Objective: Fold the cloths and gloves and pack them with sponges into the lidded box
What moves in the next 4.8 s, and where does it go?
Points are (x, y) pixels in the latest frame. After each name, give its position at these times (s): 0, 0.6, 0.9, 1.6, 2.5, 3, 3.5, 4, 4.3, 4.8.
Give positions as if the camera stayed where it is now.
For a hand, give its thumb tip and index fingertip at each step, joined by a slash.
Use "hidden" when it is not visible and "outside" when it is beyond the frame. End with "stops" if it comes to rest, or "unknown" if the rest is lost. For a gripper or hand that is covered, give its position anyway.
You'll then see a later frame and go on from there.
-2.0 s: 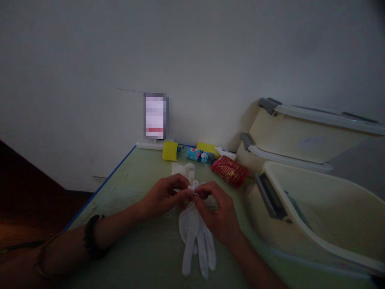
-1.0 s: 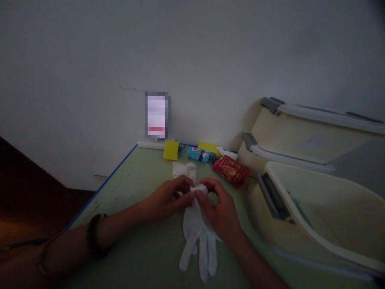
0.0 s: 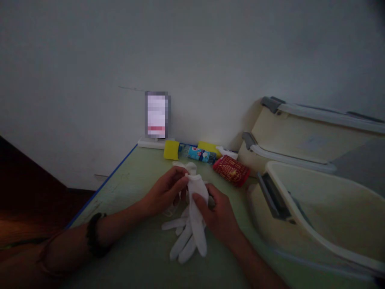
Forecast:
white fabric glove: (195, 215) (197, 221) (195, 192) (203, 172) (202, 176) (201, 180) (203, 176) (202, 174) (203, 179) (195, 179)
left hand: (188, 179)/(188, 178) (193, 187)/(189, 186) (185, 173)/(182, 178) (193, 168)/(189, 163) (198, 168)/(195, 166) (195, 172)/(191, 172) (195, 167)/(191, 173) (192, 160)/(189, 163) (192, 162)/(192, 161) (190, 161)/(188, 163)
right hand: (195, 196)/(196, 198) (190, 203)/(190, 199) (194, 199)/(194, 194) (205, 176)/(203, 181) (204, 177)/(203, 181) (201, 181)/(200, 185) (213, 175)/(209, 181) (211, 183)/(216, 183) (212, 179)/(214, 192) (220, 187)/(216, 206)

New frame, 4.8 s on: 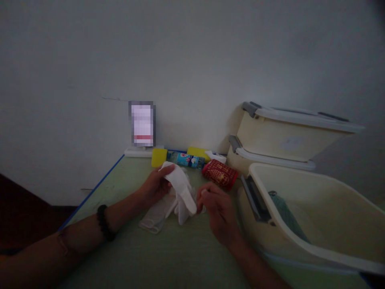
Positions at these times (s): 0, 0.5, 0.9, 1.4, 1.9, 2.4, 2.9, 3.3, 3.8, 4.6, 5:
white fabric glove: (182, 188) (192, 199) (190, 188) (187, 180) (183, 178) (185, 181) (185, 178) (181, 179) (189, 207) (175, 198) (186, 208)
left hand: (176, 170)/(174, 171) (185, 184)/(181, 181) (175, 167)/(176, 166) (175, 171)/(178, 167) (174, 169)/(175, 165) (175, 170)/(178, 166) (173, 167)/(175, 165) (174, 168)/(176, 163) (190, 198)/(195, 195) (179, 176)/(180, 172) (186, 177)/(185, 187)
right hand: (204, 195)/(201, 215) (186, 201)/(188, 200) (190, 199)/(194, 190) (192, 195)/(195, 193) (199, 195)/(198, 198) (191, 196)/(194, 193) (211, 195)/(206, 190) (194, 199)/(200, 185) (197, 192)/(200, 192) (208, 181)/(197, 183) (178, 213)/(187, 206)

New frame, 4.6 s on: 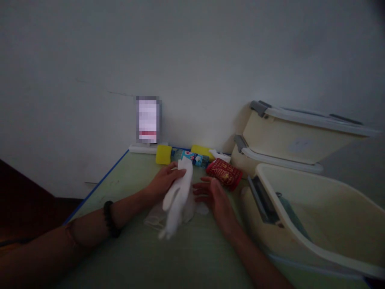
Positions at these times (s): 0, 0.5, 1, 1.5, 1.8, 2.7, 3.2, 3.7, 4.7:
white fabric glove: (179, 195) (190, 206) (189, 203) (191, 200) (194, 190) (193, 196) (194, 202) (192, 204) (191, 207)
left hand: (184, 173)/(185, 169) (191, 175)/(190, 185) (188, 175)/(185, 177) (193, 181)/(189, 171) (192, 180)/(191, 167) (191, 179)/(193, 172) (193, 180)/(193, 177) (184, 173)/(192, 177) (190, 179)/(193, 174)
right hand: (214, 179)/(202, 181) (183, 210)/(191, 203) (189, 202)/(198, 207) (203, 186)/(203, 181) (208, 183)/(211, 174) (201, 187)/(202, 179) (202, 191)/(200, 176) (203, 195)/(194, 179) (199, 198)/(188, 185)

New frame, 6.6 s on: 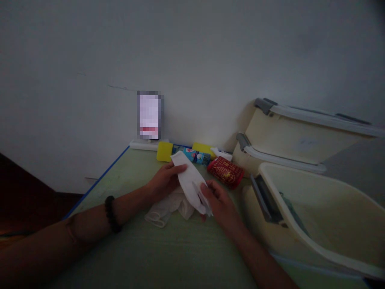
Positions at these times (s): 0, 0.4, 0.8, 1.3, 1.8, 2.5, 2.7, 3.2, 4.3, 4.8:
white fabric glove: (192, 184) (188, 181) (186, 179) (185, 177) (184, 177) (186, 174) (187, 175) (190, 178) (190, 183) (188, 191)
left hand: (188, 168)/(188, 166) (181, 162)/(182, 162) (179, 160)/(180, 161) (177, 159)/(178, 160) (176, 159)/(178, 160) (176, 158)/(182, 158) (179, 160)/(186, 158) (183, 161)/(184, 160) (185, 164)/(189, 164) (180, 159)/(184, 160)
right hand: (201, 184)/(199, 191) (206, 187)/(204, 184) (199, 188)/(198, 187) (207, 181)/(200, 189) (200, 191)/(201, 188) (207, 188)/(206, 182) (194, 196)/(201, 178) (198, 186)/(197, 188) (191, 200)/(193, 207) (190, 213)/(193, 217)

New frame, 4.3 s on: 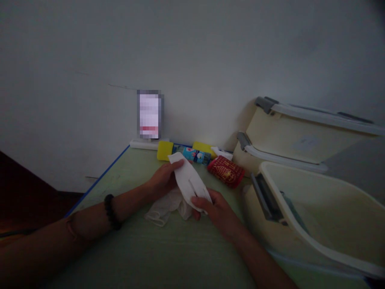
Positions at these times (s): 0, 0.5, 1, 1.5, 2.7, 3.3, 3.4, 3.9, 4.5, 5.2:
white fabric glove: (190, 182) (188, 190) (187, 188) (191, 184) (194, 200) (211, 192) (215, 190) (219, 189) (202, 197) (197, 197)
left hand: (185, 163)/(190, 163) (180, 158)/(184, 159) (181, 159)/(186, 157) (188, 167)/(194, 165) (196, 189)/(201, 176) (185, 168)/(188, 168) (186, 170)/(189, 170) (193, 179)/(192, 181) (190, 174)/(196, 182) (194, 185)/(194, 175)
right hand: (192, 199)/(193, 205) (190, 211)/(193, 216) (192, 204)/(189, 212) (197, 191)/(194, 201) (197, 190)/(196, 184) (215, 180)/(213, 170) (218, 181)/(215, 168) (225, 181)/(224, 170) (206, 187)/(204, 175) (203, 185)/(199, 181)

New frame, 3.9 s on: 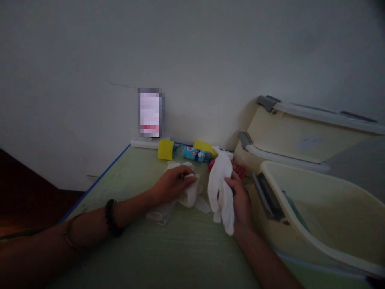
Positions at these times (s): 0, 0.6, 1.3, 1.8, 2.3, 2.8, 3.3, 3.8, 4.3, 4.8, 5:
white fabric glove: (220, 188) (203, 196) (198, 196) (200, 194) (193, 195) (197, 198) (203, 197) (195, 191) (196, 191) (197, 190) (200, 186)
left hand: (194, 178)/(192, 180) (190, 173)/(196, 181) (195, 184)/(195, 174) (196, 193)/(198, 178) (194, 185)/(196, 178) (194, 182)/(194, 178) (193, 180)/(192, 176) (192, 173)/(193, 174) (197, 180)/(200, 179) (198, 189)/(202, 182) (198, 198)/(201, 194)
right hand: (226, 180)/(224, 169) (207, 186)/(204, 174) (203, 184)/(200, 180) (205, 187)/(199, 181) (202, 190)/(200, 177) (203, 186)/(205, 182) (208, 184)/(203, 179) (208, 183)/(207, 174) (215, 178)/(207, 177) (204, 181)/(203, 181) (208, 179)/(207, 180)

